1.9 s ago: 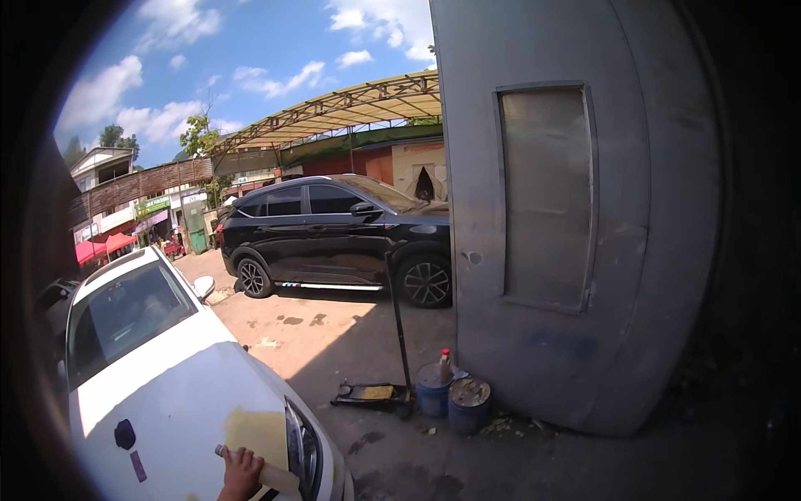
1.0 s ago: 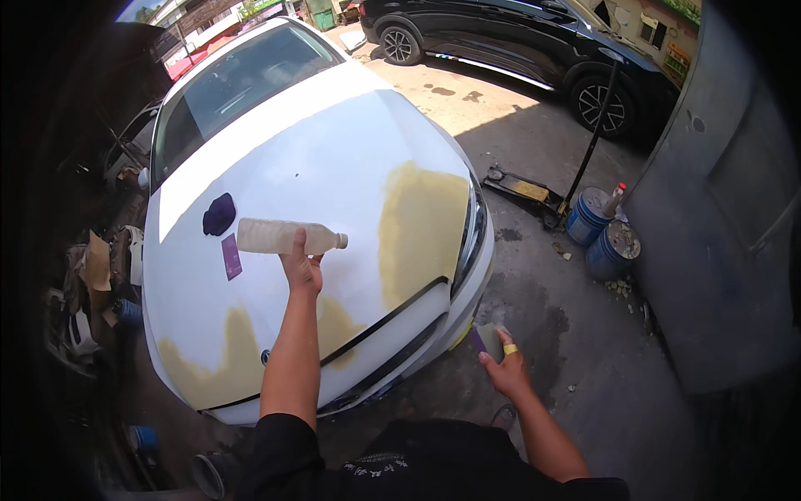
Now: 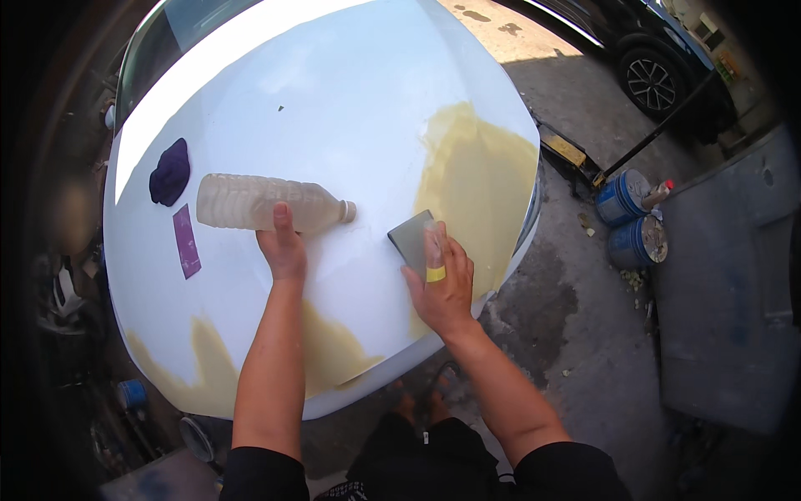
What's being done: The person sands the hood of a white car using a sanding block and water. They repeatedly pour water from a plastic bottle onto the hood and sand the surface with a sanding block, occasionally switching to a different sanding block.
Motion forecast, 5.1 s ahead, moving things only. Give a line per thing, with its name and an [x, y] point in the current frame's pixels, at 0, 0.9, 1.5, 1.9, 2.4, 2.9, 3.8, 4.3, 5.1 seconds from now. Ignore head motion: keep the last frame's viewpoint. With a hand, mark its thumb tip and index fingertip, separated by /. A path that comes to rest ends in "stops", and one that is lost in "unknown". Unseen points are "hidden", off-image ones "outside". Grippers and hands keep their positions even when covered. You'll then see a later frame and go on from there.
translucent plastic water bottle: [270, 204] [274, 196] [280, 192] stops
gray sanding block with purple sandpaper: [417, 247] [430, 196] [434, 188] [424, 215] [434, 229] [469, 229] [450, 280] [476, 268] [421, 325]
left hand: [275, 203]/[280, 188] [286, 198]/[286, 179] [286, 195]/[292, 177] [286, 196]/[288, 175] [285, 197]/[289, 175] [285, 196]/[296, 175] [286, 192]/[289, 172] [288, 194]/[289, 173] [290, 198]/[289, 179]
right hand: [410, 267]/[434, 224] [415, 230]/[422, 191] [414, 220]/[425, 186] [408, 249]/[416, 216] [418, 263]/[431, 230] [445, 252]/[469, 224] [431, 297]/[456, 270] [453, 283]/[481, 258] [409, 332]/[423, 305]

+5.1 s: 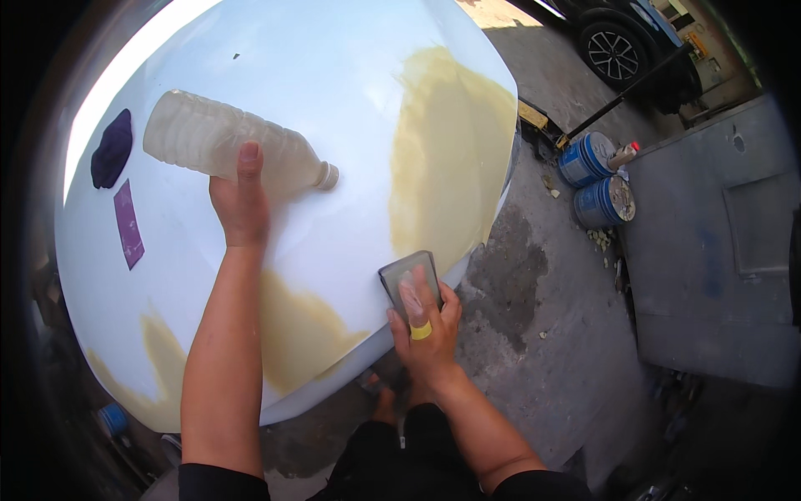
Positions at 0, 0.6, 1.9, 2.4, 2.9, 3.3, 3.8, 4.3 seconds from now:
translucent plastic water bottle: [235, 147] [234, 147] [227, 150] [223, 149] [225, 148] [223, 152] [227, 152] [240, 103]
gray sanding block with purple sandpaper: [412, 287] [411, 182] [401, 272] [405, 265] [407, 287] [411, 221] [413, 149] [420, 84]
left hand: [246, 140]/[243, 128] [248, 143]/[246, 129] [242, 143]/[238, 132] [246, 142]/[240, 130] [248, 143]/[240, 133] [239, 146]/[234, 139] [241, 146]/[237, 140] [260, 95]/[255, 91]
right hand: [397, 298]/[412, 262] [396, 212]/[408, 167] [389, 285]/[391, 243] [397, 277]/[399, 235] [402, 296]/[400, 263] [400, 242]/[402, 197] [402, 177]/[418, 126] [407, 106]/[424, 67]

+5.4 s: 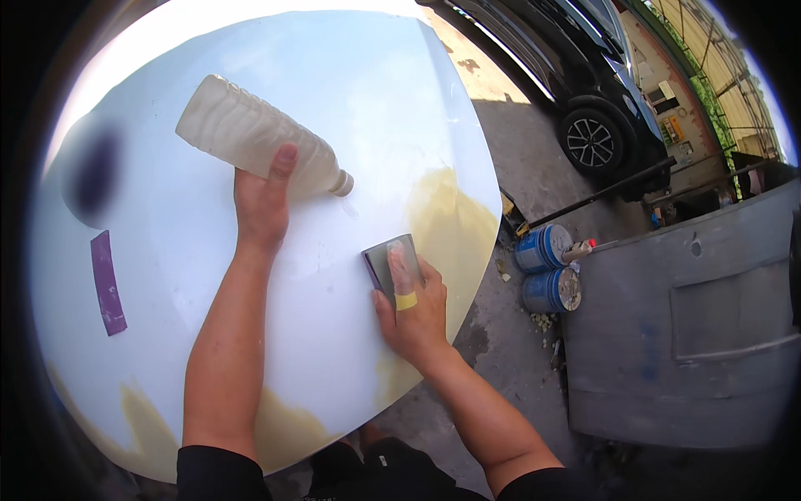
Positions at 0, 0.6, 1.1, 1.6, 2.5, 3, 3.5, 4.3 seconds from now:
gray sanding block with purple sandpaper: [394, 268] [401, 223] [417, 173] [432, 161] [429, 180] [421, 152] [424, 144] [434, 210]
left hand: [287, 141]/[279, 125] [285, 138]/[279, 121] [287, 136]/[281, 123] [290, 139]/[282, 122] [280, 142]/[270, 124] [273, 142]/[268, 122] [278, 143]/[270, 124] [271, 144]/[270, 128]
right hand: [381, 282]/[395, 235] [389, 253]/[400, 206] [407, 206]/[422, 165] [420, 185]/[443, 151] [414, 203]/[438, 165] [411, 179]/[430, 144] [412, 167]/[430, 134] [418, 230]/[439, 189]

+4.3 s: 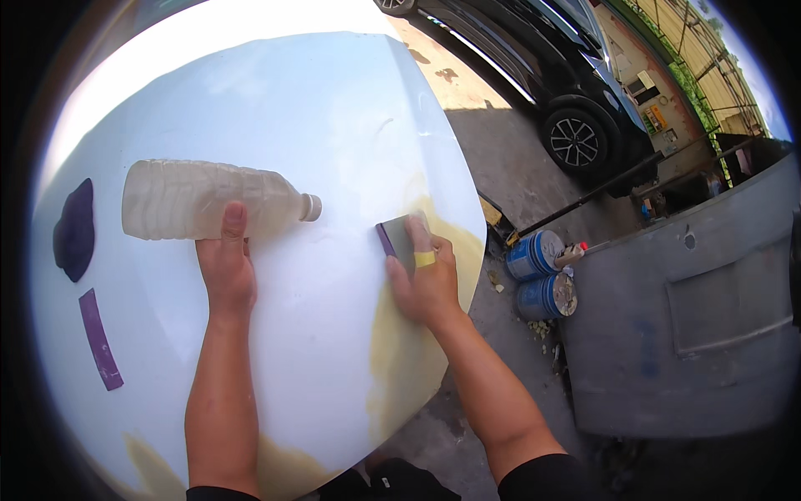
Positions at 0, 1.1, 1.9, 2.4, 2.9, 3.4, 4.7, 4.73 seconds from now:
gray sanding block with purple sandpaper: [405, 243] [429, 181] [403, 265] [389, 209] [394, 173] [408, 203] [369, 358] [370, 355]
right hand: [392, 265]/[409, 221] [412, 210]/[433, 174] [391, 280]/[406, 236] [380, 240]/[392, 196] [380, 203]/[395, 164] [392, 232]/[414, 192] [365, 354]/[373, 313] [364, 360]/[372, 320]

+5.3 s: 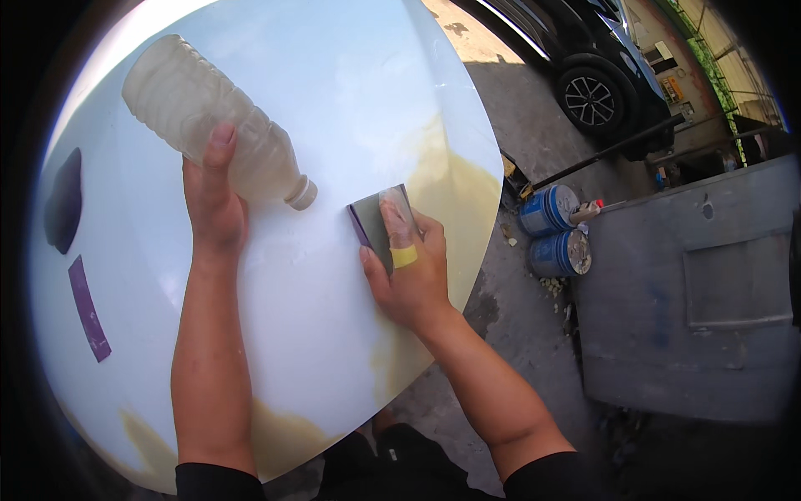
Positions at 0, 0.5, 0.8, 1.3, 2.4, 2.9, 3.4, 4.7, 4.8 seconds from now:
gray sanding block with purple sandpaper: [384, 225] [377, 210] [367, 245] [379, 225] [384, 322] [377, 325] [375, 311] [394, 300] [391, 325]
left hand: [223, 123]/[230, 97] [214, 124]/[225, 101] [210, 125]/[221, 103] [214, 122]/[224, 101] [231, 114]/[235, 96] [232, 113]/[237, 95] [235, 112]/[238, 94] [235, 117]/[239, 98] [241, 115]/[246, 97]
right hand: [370, 247]/[388, 193] [361, 233]/[379, 181] [354, 273]/[365, 224] [369, 253]/[382, 204] [371, 334]/[386, 290] [368, 344]/[373, 302] [363, 328]/[367, 285] [378, 320]/[395, 269] [377, 340]/[392, 294]

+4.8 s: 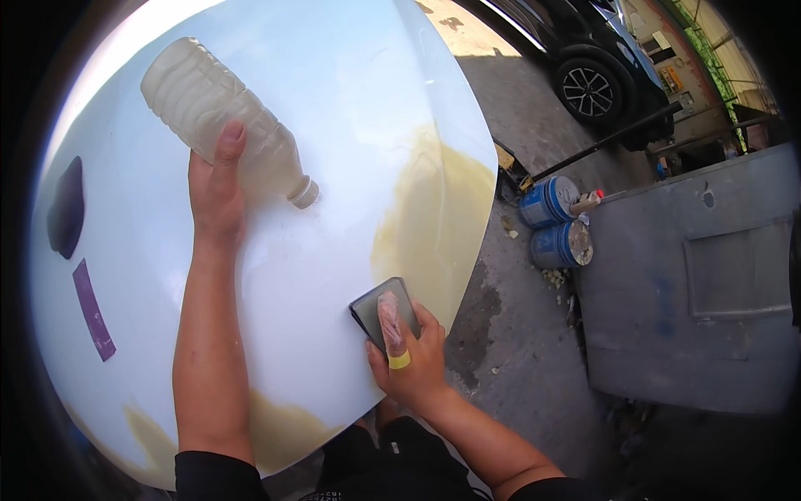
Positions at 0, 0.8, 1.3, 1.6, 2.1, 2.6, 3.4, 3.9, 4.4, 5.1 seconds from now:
translucent plastic water bottle: [227, 124] [218, 132] [219, 131] [225, 130] [217, 128] [212, 135] [203, 138] [194, 139] [194, 137] [213, 129]
gray sanding block with purple sandpaper: [386, 317] [370, 236] [383, 231] [411, 192] [419, 197] [422, 215] [422, 209] [408, 183] [405, 164] [408, 284]
left hand: [233, 117]/[239, 99] [215, 124]/[229, 109] [221, 125]/[232, 108] [223, 124]/[235, 107] [212, 124]/[226, 109] [216, 128]/[216, 112] [204, 133]/[207, 112] [206, 141]/[207, 120] [205, 137]/[208, 117] [212, 131]/[222, 113]
right hand: [372, 331]/[385, 285] [358, 271]/[369, 221] [372, 263]/[389, 218] [397, 215]/[423, 170] [404, 222]/[429, 178] [402, 236]/[426, 192] [404, 240]/[425, 195] [397, 213]/[418, 167] [394, 202]/[411, 157] [395, 294]/[403, 251]

